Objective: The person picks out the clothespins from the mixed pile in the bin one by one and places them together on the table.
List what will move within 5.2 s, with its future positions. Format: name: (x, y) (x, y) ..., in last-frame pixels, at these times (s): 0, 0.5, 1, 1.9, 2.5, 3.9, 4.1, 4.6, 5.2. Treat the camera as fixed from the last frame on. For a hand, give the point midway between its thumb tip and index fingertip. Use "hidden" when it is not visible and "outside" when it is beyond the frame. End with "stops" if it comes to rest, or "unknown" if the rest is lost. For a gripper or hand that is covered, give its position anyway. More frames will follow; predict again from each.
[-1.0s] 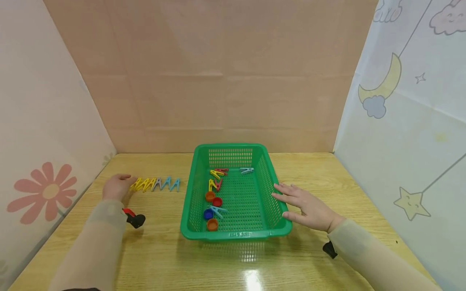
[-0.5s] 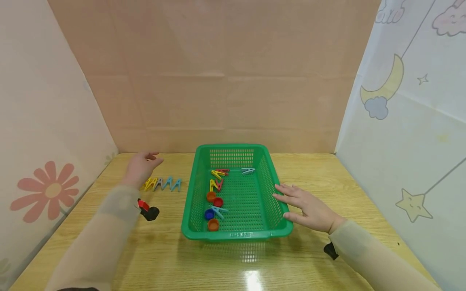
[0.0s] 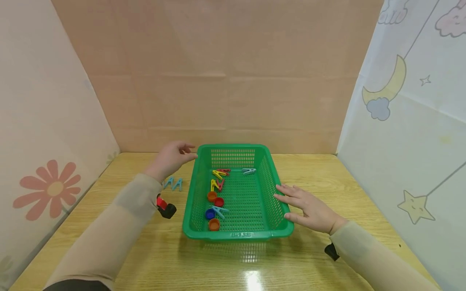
light blue clothespin: (220, 211) (220, 211) (220, 211) hidden hidden (241, 211) (240, 212) (248, 200) (253, 178)
left hand: (199, 153) (236, 183) (238, 207) (230, 217) (230, 218) (243, 211) (240, 212) (248, 203) (252, 181)

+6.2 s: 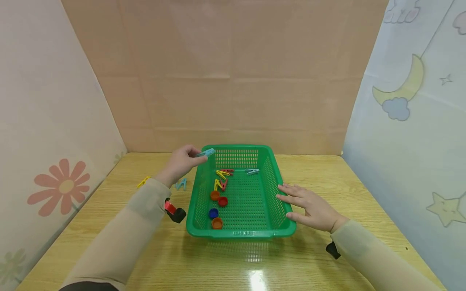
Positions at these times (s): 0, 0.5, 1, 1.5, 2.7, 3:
light blue clothespin: (207, 153) (175, 162) (176, 188) (179, 195) (179, 197) hidden
left hand: (206, 158) (175, 166) (176, 196) (181, 205) (190, 160) unknown

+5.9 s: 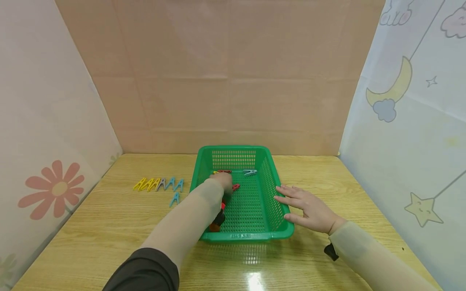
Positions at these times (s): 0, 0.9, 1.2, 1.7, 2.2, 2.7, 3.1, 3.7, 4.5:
red clothespin: (235, 188) (250, 170) (248, 165) (227, 162) (191, 164) (169, 186) (168, 198) (170, 202) (169, 204)
left hand: (231, 197) (249, 174) (247, 169) (224, 165) (189, 169) (168, 193) (167, 206) (169, 212) (171, 193)

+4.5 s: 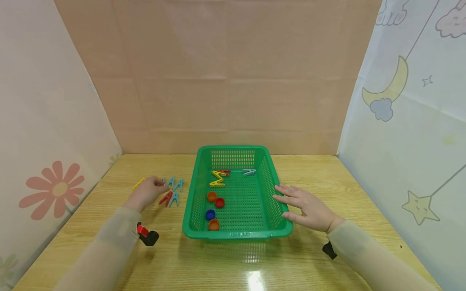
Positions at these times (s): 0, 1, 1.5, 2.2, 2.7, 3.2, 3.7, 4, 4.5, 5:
yellow clothespin: (216, 184) (216, 184) (216, 184) hidden hidden hidden (230, 187) (230, 188) (236, 181) (244, 169)
left hand: (168, 188) (217, 149) (228, 169) (231, 185) (234, 190) (236, 193) (229, 192) (228, 197) (236, 182) (244, 172)

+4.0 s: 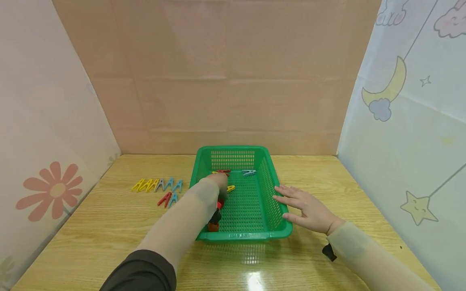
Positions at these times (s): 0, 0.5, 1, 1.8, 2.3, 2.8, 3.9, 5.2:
yellow clothespin: (230, 188) (236, 181) (244, 170) (224, 156) (198, 151) (171, 164) (154, 197) hidden
left hand: (227, 198) (235, 183) (244, 172) (224, 159) (197, 154) (172, 169) (154, 204) (208, 143)

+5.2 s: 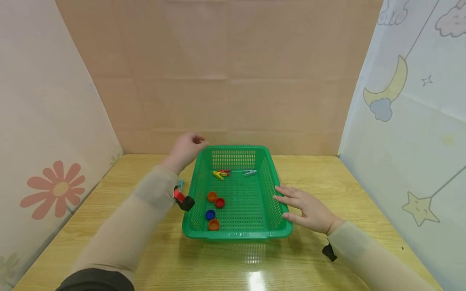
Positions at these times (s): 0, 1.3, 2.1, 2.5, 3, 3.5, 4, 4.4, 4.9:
yellow clothespin: (218, 175) hidden hidden hidden (229, 183) (236, 170) (243, 161) (244, 157) (224, 152)
left hand: (209, 143) (230, 178) (237, 184) (235, 187) (228, 188) (239, 176) (245, 162) (244, 158) (224, 154)

